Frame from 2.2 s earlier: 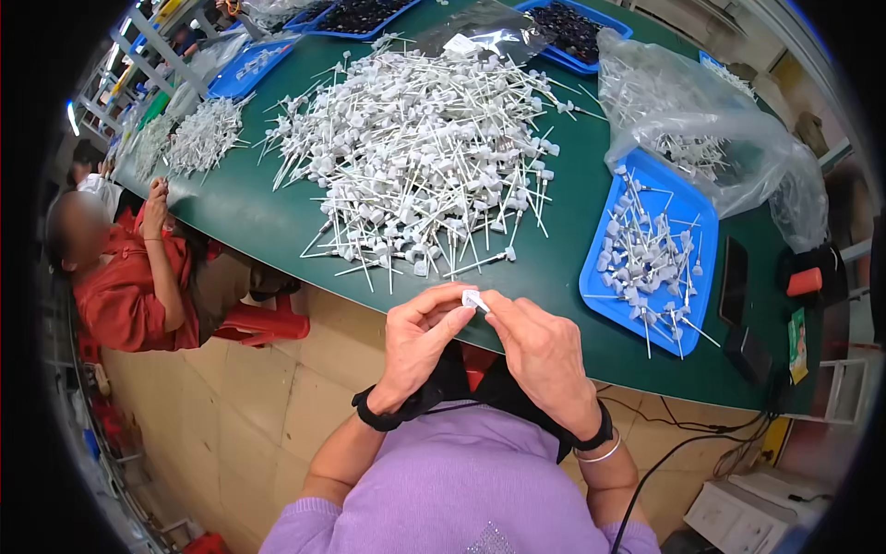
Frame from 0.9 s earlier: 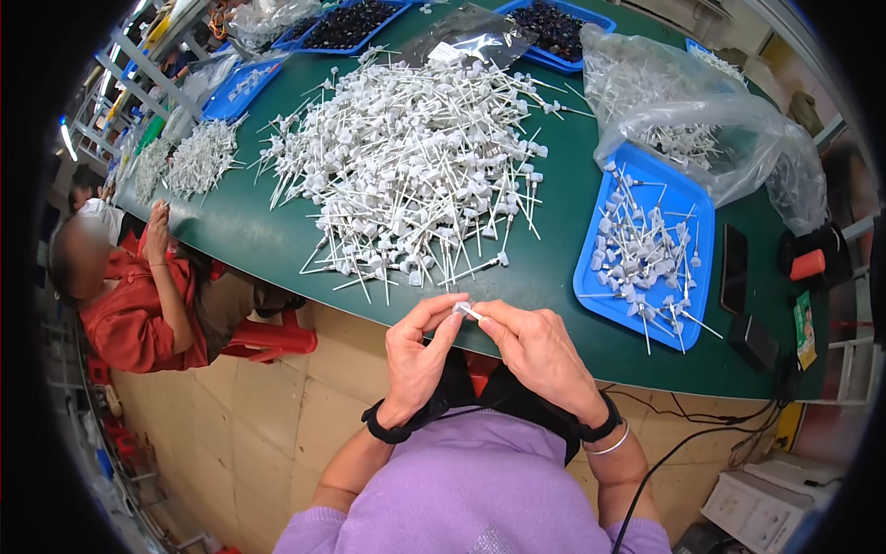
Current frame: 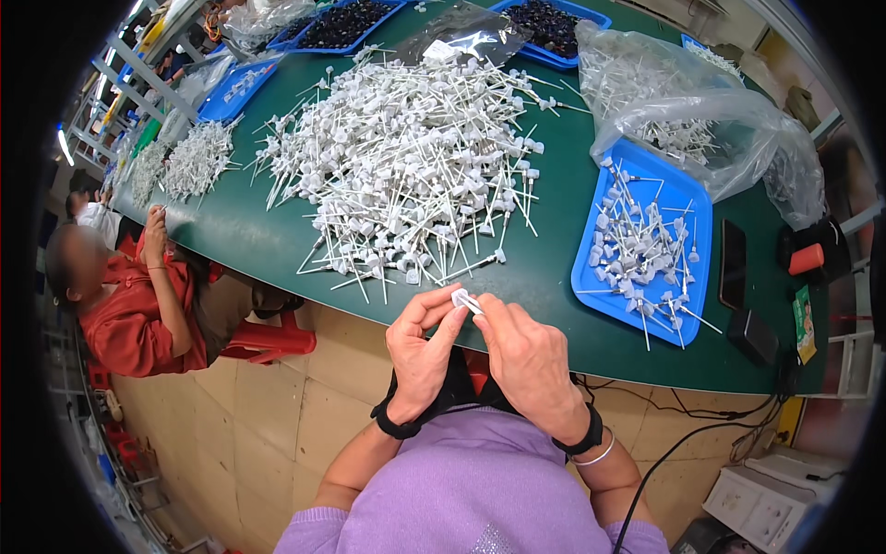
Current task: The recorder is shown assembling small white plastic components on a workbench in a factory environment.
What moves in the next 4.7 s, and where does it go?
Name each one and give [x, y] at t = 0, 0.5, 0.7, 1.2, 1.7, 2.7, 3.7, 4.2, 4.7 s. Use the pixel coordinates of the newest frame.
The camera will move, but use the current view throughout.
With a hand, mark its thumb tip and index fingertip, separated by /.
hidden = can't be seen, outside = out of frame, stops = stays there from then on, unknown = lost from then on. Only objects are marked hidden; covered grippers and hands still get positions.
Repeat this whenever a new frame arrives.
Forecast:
white-tipped tweezers: [475, 306] [477, 305] [475, 307] [477, 308] [475, 311] [482, 305] [481, 304] [566, 319] [542, 313]
left hand: [461, 311]/[455, 287] [460, 312]/[454, 289] [462, 312]/[455, 288] [461, 311]/[457, 288] [454, 306]/[456, 291] [463, 307]/[462, 287] [467, 306]/[469, 287] [563, 246]/[564, 197] [484, 258]/[480, 253]
right hand: [480, 322]/[483, 303] [483, 320]/[486, 306] [481, 320]/[488, 306] [487, 321]/[485, 307] [483, 309]/[465, 332] [496, 323]/[493, 302] [494, 321]/[494, 306] [571, 332]/[575, 318] [548, 327]/[554, 315]

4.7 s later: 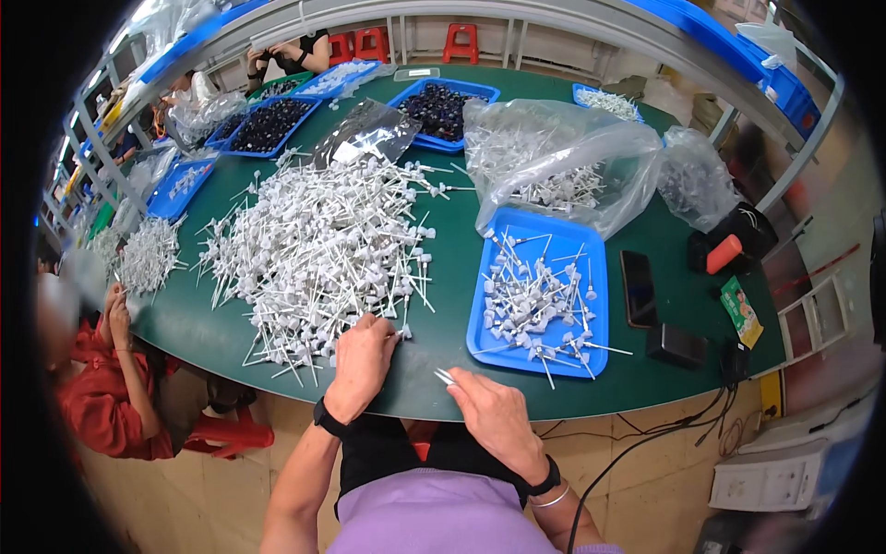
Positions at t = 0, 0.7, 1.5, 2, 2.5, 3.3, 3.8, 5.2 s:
white-tipped tweezers: [446, 377] [408, 377] [395, 381] [394, 380] [393, 382] [394, 376] [394, 381] [459, 395]
white plastic component with stem: [403, 332] [399, 375] [387, 377] [387, 377] [384, 377] [383, 373] [380, 375] hidden
left hand: [394, 338]/[390, 334] [397, 392]/[399, 373] [389, 389]/[386, 368] [384, 388]/[382, 369] [378, 384]/[378, 366] [385, 383]/[378, 364] [383, 383]/[381, 366] [470, 304]/[467, 261]
right hand: [453, 388]/[457, 376] [417, 386]/[407, 365] [405, 393]/[395, 372] [404, 390]/[399, 376] [397, 384]/[399, 391] [402, 386]/[405, 380] [400, 382]/[396, 391] [469, 399]/[457, 396]

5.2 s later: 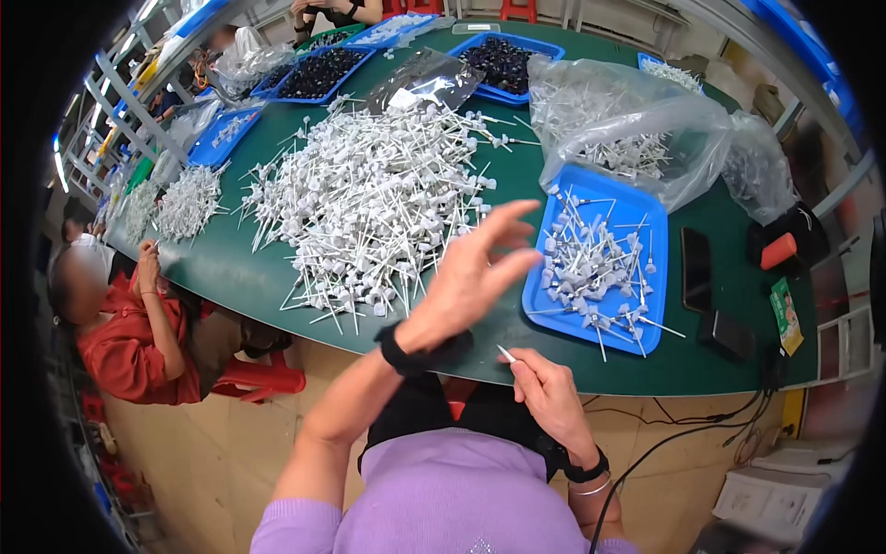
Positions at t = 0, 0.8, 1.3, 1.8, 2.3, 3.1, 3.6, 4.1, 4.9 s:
white-tipped tweezers: [507, 356] [485, 360] [470, 316] [464, 336] [478, 316] [445, 334] stops
left hand: [531, 259]/[531, 213] [437, 263]/[439, 260] [425, 325]/[439, 318] [427, 335]/[445, 329] [429, 331]/[441, 318] [434, 336]/[437, 323] [436, 338]/[437, 323] unknown
right hand: [516, 362]/[504, 357] [494, 366]/[486, 357] [466, 339]/[461, 313] [449, 345]/[443, 332] [471, 335]/[469, 315] [468, 350]/[451, 329] [468, 356]/[451, 329] [468, 353]/[451, 329] [451, 341]/[447, 347]

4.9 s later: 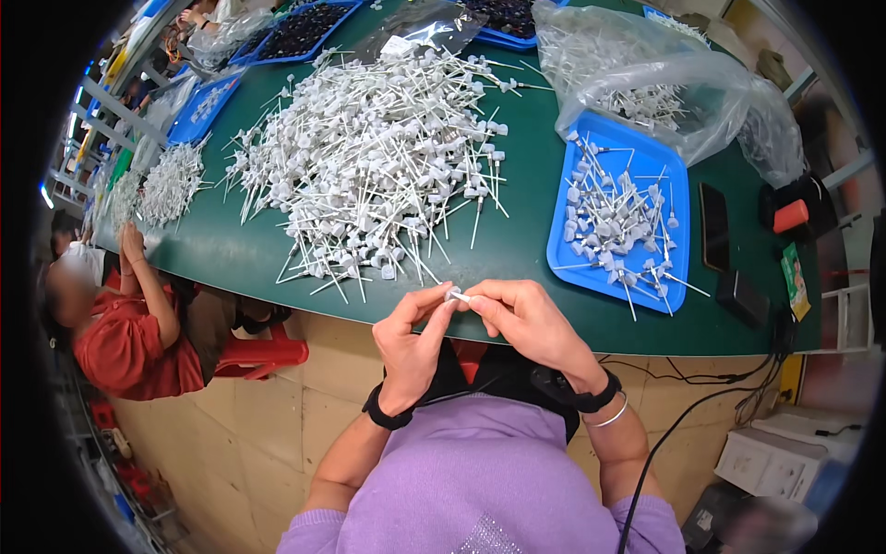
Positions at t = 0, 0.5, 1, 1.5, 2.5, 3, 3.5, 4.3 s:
white-tipped tweezers: [464, 298] [465, 293] [466, 293] [469, 294] [472, 292] [469, 297] [463, 294] [521, 304]
left hand: [450, 305]/[444, 284] [452, 299]/[446, 280] [453, 300]/[445, 284] [453, 300]/[446, 281] [449, 299]/[449, 280] [451, 294]/[453, 280] [451, 297]/[448, 281] [469, 289]/[474, 280]
right hand: [473, 304]/[468, 309] [472, 306]/[477, 297] [474, 306]/[475, 295] [475, 302]/[477, 296] [481, 296]/[480, 306] [478, 308]/[478, 299] [473, 309]/[475, 303] [528, 312]/[533, 311]

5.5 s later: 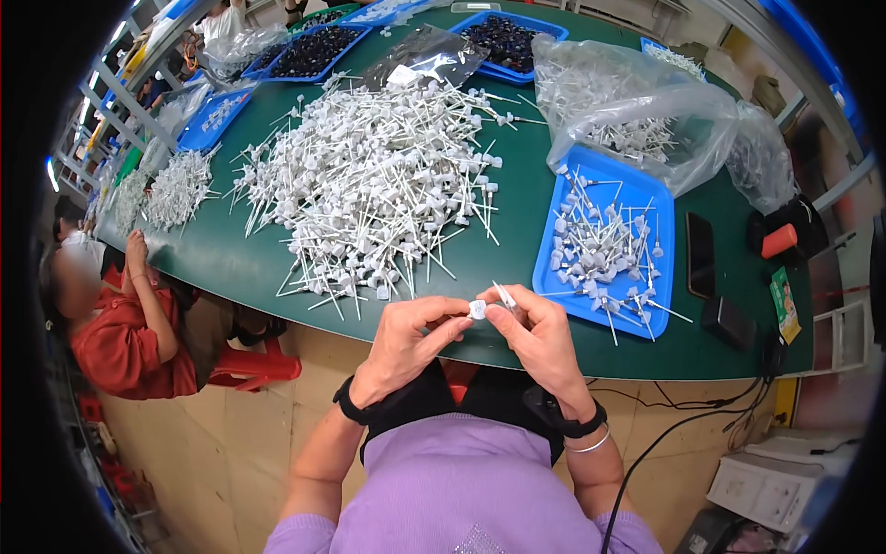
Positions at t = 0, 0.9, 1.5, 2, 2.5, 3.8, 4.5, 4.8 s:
white-tipped tweezers: [505, 296] [463, 322] [454, 324] [457, 327] [459, 330] [453, 320] stops
white plastic component with stem: [476, 309] [450, 320] [444, 321] [446, 322] [446, 325] [441, 314] stops
left hand: [467, 323]/[471, 311] [445, 333]/[452, 317] [441, 333]/[448, 312] [443, 333]/[446, 314] [442, 336]/[446, 314] [441, 326]/[437, 303] [434, 323]/[437, 305] [433, 325]/[437, 307]
right hand: [488, 311]/[486, 299] [466, 331]/[466, 315] [464, 338]/[460, 319] [466, 340]/[462, 321] [465, 337]/[466, 327] [458, 333]/[466, 325] [460, 329]/[457, 324] [460, 326]/[450, 341]

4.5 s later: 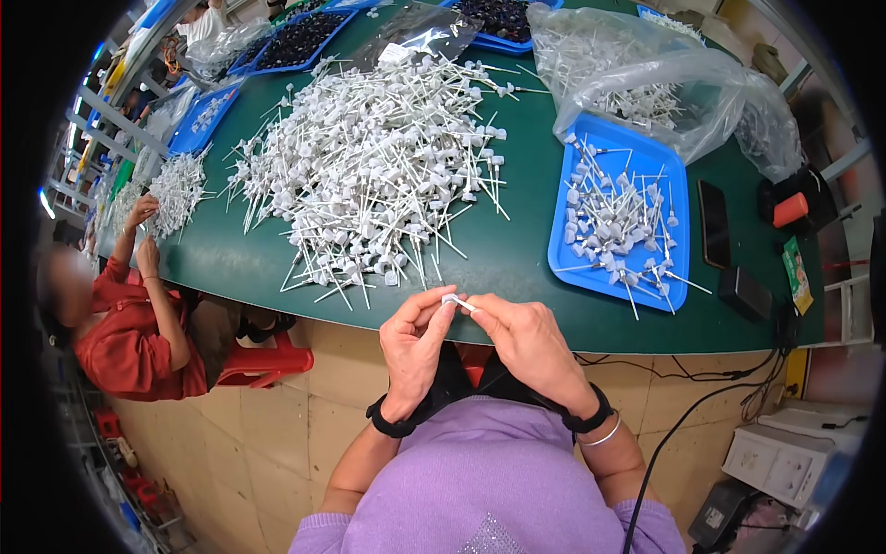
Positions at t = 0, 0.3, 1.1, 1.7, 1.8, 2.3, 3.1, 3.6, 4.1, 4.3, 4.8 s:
white-tipped tweezers: [467, 306] [467, 306] [534, 315] [546, 319] [521, 316] [479, 321] [471, 305] [462, 295] stops
white plastic component with stem: [448, 299] [449, 300] [468, 298] hidden hidden hidden hidden hidden hidden hidden hidden
white plastic component with stem: hidden hidden hidden hidden hidden [390, 265] [435, 289] [448, 286] stops
left hand: [448, 306]/[450, 286] [447, 308]/[450, 289] [469, 297]/[476, 288] [418, 278]/[421, 271] [371, 282]/[370, 274] [387, 271]/[380, 266] [434, 287]/[437, 277] [449, 298]/[452, 276] [454, 302]/[451, 280] stops
right hand: [476, 311]/[472, 306] [475, 307]/[465, 324] [543, 323]/[528, 317] [551, 327]/[539, 320] [528, 325]/[517, 317] [489, 327]/[478, 316] [481, 316]/[478, 300] [479, 310]/[470, 293] stops

